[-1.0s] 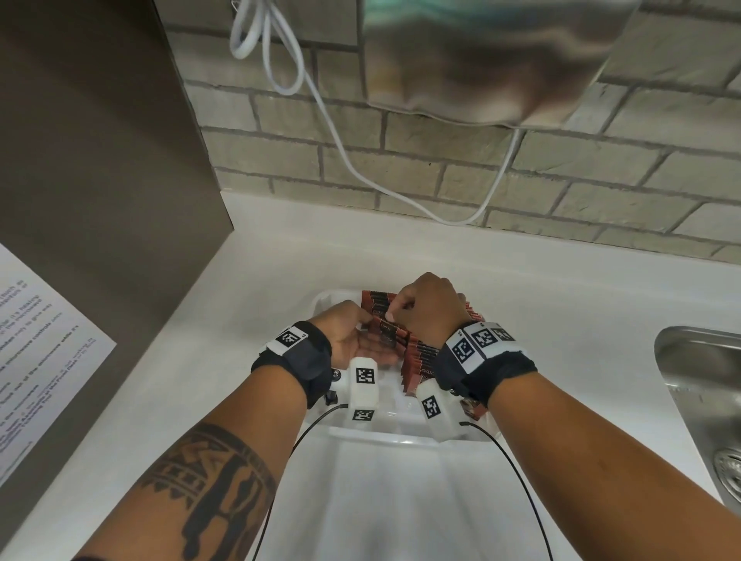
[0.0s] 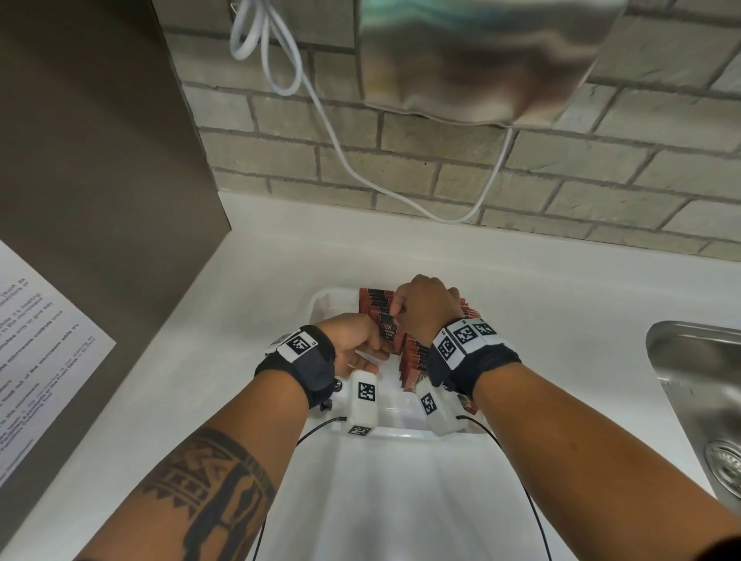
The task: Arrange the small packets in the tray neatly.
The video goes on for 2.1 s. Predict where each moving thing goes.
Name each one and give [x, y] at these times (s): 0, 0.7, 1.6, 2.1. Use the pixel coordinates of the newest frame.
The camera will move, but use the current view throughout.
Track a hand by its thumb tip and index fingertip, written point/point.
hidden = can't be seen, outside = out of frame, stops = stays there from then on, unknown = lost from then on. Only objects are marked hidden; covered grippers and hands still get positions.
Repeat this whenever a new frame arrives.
left hand: [373, 350]/[390, 349] [353, 311]/[356, 316] [300, 348]/[308, 322] [297, 339]/[309, 325]
right hand: [400, 313]/[391, 315] [496, 305]/[494, 311] [497, 375]/[495, 366] [503, 376]/[497, 369]

